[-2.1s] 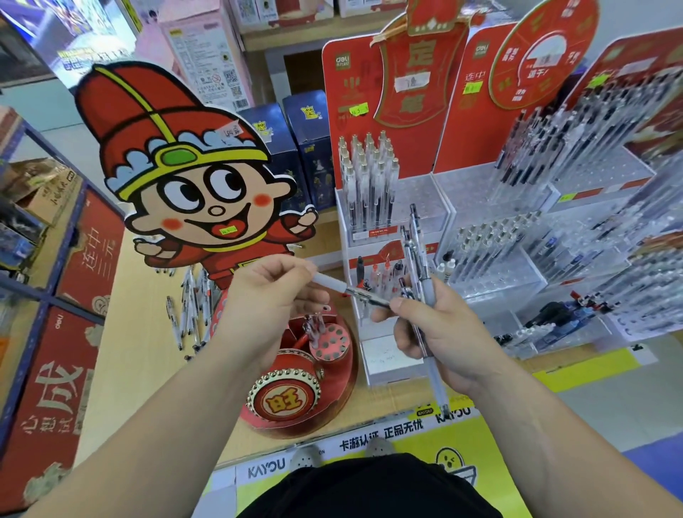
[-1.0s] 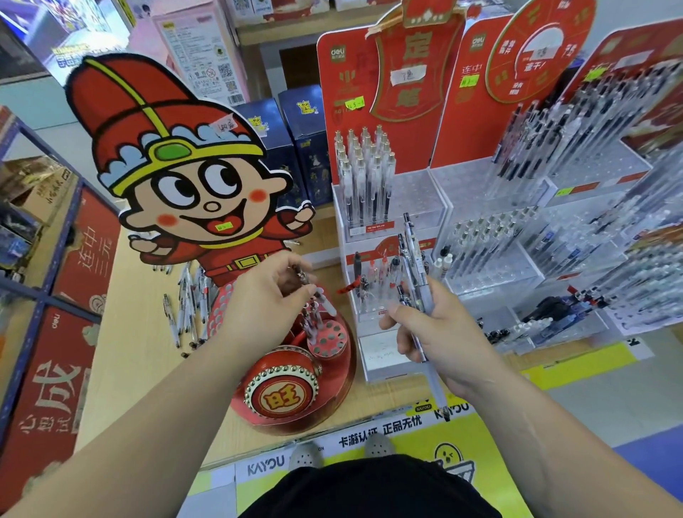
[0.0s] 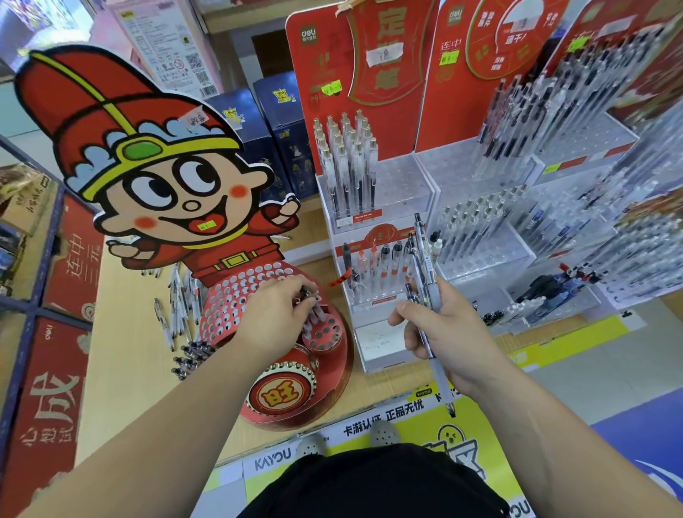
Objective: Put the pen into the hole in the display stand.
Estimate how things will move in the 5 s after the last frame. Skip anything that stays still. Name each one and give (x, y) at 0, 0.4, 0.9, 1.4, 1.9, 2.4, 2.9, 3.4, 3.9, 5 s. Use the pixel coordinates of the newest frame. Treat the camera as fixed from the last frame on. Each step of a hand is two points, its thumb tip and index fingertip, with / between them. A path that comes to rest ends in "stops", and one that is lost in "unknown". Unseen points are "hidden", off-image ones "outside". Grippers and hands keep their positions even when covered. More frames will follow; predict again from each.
small bunch of clear gel pens: (428, 299) (418, 302) (396, 294) (396, 290) (402, 277) (407, 276) (409, 280) (407, 279) (409, 282) (406, 290)
clear gel pen with frosted grip: hidden hidden hidden (375, 303) (351, 286) (317, 304) stops
left hand: (311, 294)/(314, 287) (321, 303)/(317, 294) (367, 291)/(373, 293) (352, 273)/(361, 278) (324, 261)/(330, 259) (316, 291)/(318, 282) (323, 295)/(321, 285) (321, 291)/(322, 287) (323, 294)/(324, 286) (331, 300)/(329, 293)
right hand: (398, 303)/(400, 291) (390, 311)/(394, 297) (360, 309)/(366, 285) (379, 294)/(366, 290) (386, 285)/(382, 287) (392, 287)/(401, 292) (395, 292)/(404, 293) (393, 295)/(395, 293) (395, 298)/(396, 304) (392, 306)/(390, 308)

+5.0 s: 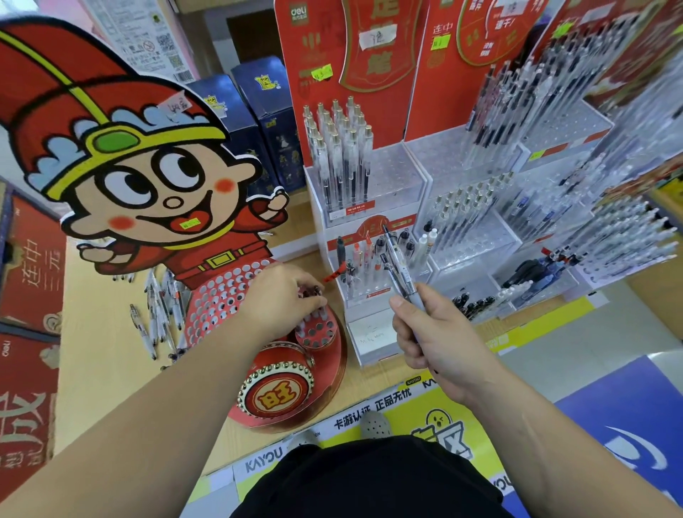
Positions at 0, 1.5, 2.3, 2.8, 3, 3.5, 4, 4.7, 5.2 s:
small bunch of clear gel pens: (404, 282) (360, 287) (387, 280) (388, 280) (389, 282) (372, 285) (352, 299) hidden hidden
clear gel pen with frosted grip: hidden (317, 295) (307, 308) (310, 317) (311, 315) hidden hidden hidden hidden
clear gel pen with frosted grip: hidden hidden hidden hidden hidden hidden (334, 281) (297, 305) (303, 309)
clear gel pen with frosted grip: hidden hidden hidden hidden hidden hidden hidden (387, 299) (400, 304)
left hand: (324, 296)/(321, 288) (293, 277)/(298, 273) (306, 299)/(305, 290) (314, 317)/(310, 300) (313, 313)/(306, 300) (322, 286)/(317, 284) (317, 270)/(331, 251) (296, 287)/(293, 289) (301, 299)/(298, 300)
right hand: (391, 299)/(389, 300) (364, 299)/(373, 325) (391, 294)/(391, 317) (393, 297)/(393, 320) (394, 299)/(395, 321) (379, 305)/(393, 330) (355, 308)/(354, 329) (385, 291)/(362, 301) (396, 297)/(375, 295)

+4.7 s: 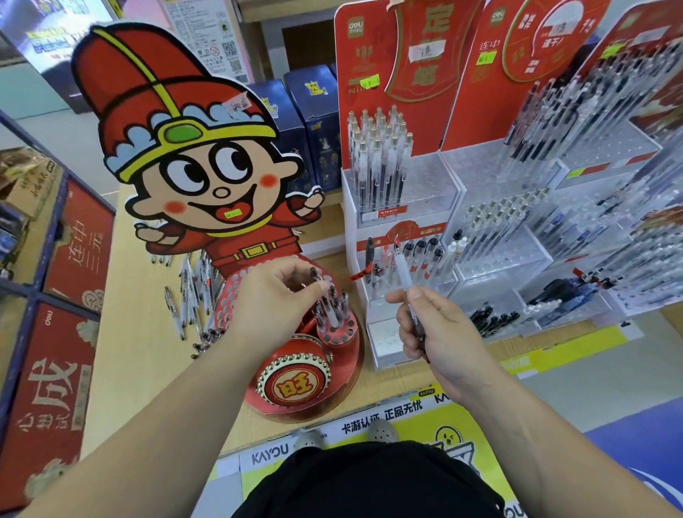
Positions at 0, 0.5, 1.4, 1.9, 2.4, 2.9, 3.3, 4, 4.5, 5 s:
clear gel pen with frosted grip: (324, 298) (329, 304) (328, 313) (324, 314) hidden hidden hidden hidden hidden hidden
clear gel pen with frosted grip: (412, 301) (425, 308) (422, 316) (424, 322) (393, 309) (339, 293) (338, 299) (328, 323) stops
left hand: (325, 281)/(322, 283) (328, 294)/(325, 295) (329, 307)/(329, 301) (330, 318)/(322, 302) (338, 291)/(332, 283) (293, 270)/(294, 272) (290, 291)/(296, 293) (311, 307)/(314, 306) (310, 305)/(314, 305) (325, 330)/(330, 323)
right hand: (411, 293)/(387, 301) (421, 301)/(400, 297) (419, 307)/(398, 306) (422, 312)/(400, 313) (393, 305)/(385, 310) (362, 306)/(361, 296) (369, 284)/(364, 282) (334, 327)/(335, 319) (337, 327)/(330, 324) (331, 310)/(323, 301)

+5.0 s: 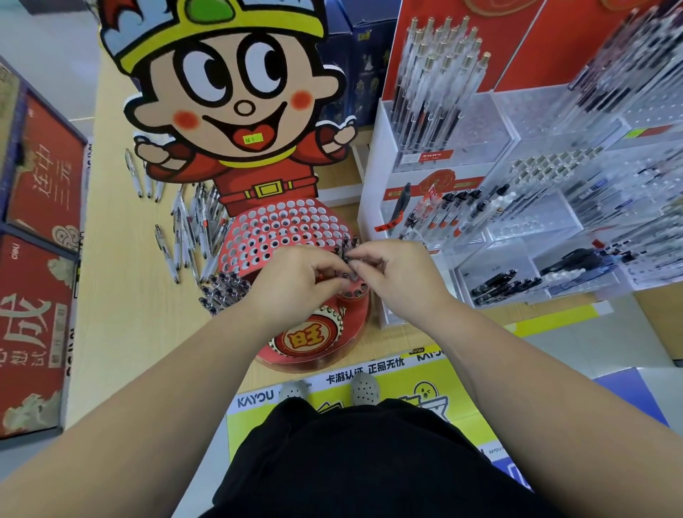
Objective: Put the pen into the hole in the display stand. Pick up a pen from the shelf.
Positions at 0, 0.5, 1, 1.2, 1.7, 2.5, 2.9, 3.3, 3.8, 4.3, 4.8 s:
large bunch of clear gel pens: hidden hidden hidden hidden hidden (216, 223) (216, 223) (216, 223) (210, 231) (205, 236) (209, 247)
left hand: (348, 282)/(354, 275) (346, 278)/(348, 275) (345, 273)/(346, 272) (345, 275)/(337, 274) (201, 207)/(194, 221) (79, 250)/(82, 219) (122, 236)/(138, 199) (133, 240)/(172, 198) (150, 250)/(187, 209) (151, 244)/(197, 202) (154, 247)/(196, 215)
right hand: (354, 261)/(345, 251) (355, 265)/(348, 253) (374, 264)/(363, 235) (377, 270)/(369, 238) (297, 226)/(292, 205) (107, 262)/(130, 245) (164, 228)/(198, 219) (211, 214)/(257, 219) (186, 230)/(232, 233) (186, 243)/(218, 236) (220, 254)/(239, 238)

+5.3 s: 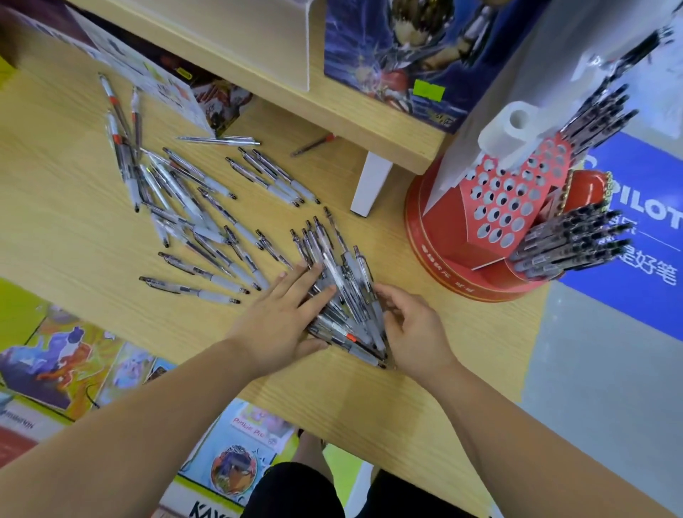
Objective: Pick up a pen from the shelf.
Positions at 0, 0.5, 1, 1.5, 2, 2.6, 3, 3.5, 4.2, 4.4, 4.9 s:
large bunch of clear gel pens: (346, 294) (370, 288) (356, 284) (362, 278) (360, 270) (364, 270) (370, 270) (376, 274) (394, 270) (406, 282) (413, 316)
clear gel pen with grey grip: hidden hidden hidden hidden hidden hidden hidden hidden (346, 244) (354, 263) (370, 262)
left hand: (329, 339)/(332, 281) (356, 341)/(373, 285) (345, 330)/(324, 291) (335, 299)/(337, 277) (332, 271)/(323, 253) (334, 288)/(336, 265) (345, 278)/(349, 267) (344, 269)/(362, 272) (345, 267)/(360, 271) (351, 269)/(359, 272) (379, 263)/(373, 264)
right hand: (391, 313)/(375, 282) (362, 327)/(394, 262) (366, 324)/(391, 266) (352, 312)/(386, 250) (371, 297)/(381, 254) (360, 302)/(370, 269) (363, 295)/(372, 268) (371, 291)/(372, 270) (378, 286)/(380, 267) (391, 297)/(392, 277) (397, 326)/(394, 303)

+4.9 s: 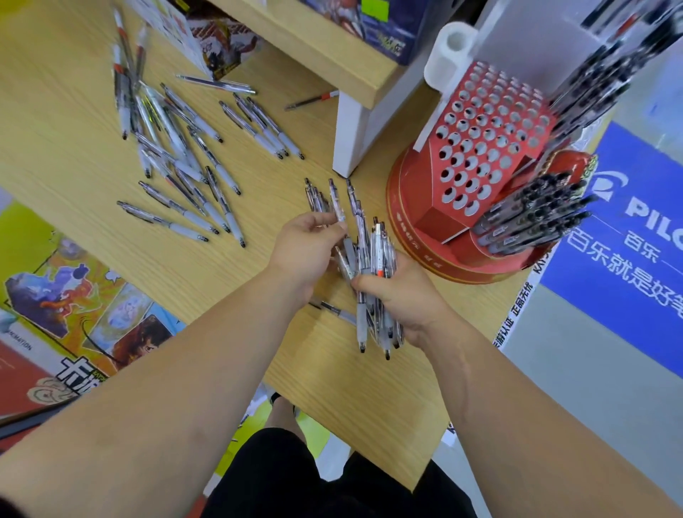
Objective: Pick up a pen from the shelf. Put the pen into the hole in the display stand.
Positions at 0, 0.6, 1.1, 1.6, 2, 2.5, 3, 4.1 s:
large bunch of clear gel pens: (377, 283) (374, 279) (376, 277) (479, 336) (556, 371) outside outside outside
white pen with orange band: hidden (343, 236) (343, 237) (424, 337) (464, 353) outside outside outside
clear gel pen with grey grip: (341, 222) (298, 222) (302, 221) (302, 221) hidden hidden hidden hidden
left hand: (345, 220)/(341, 221) (300, 218)/(297, 224) (348, 239)/(350, 256) (422, 305)/(427, 325) (451, 296)/(450, 306) outside outside outside
right hand: (352, 283)/(354, 262) (351, 283)/(357, 263) (349, 282)/(357, 252) (442, 337)/(450, 310) (505, 370)/(514, 331) outside outside outside

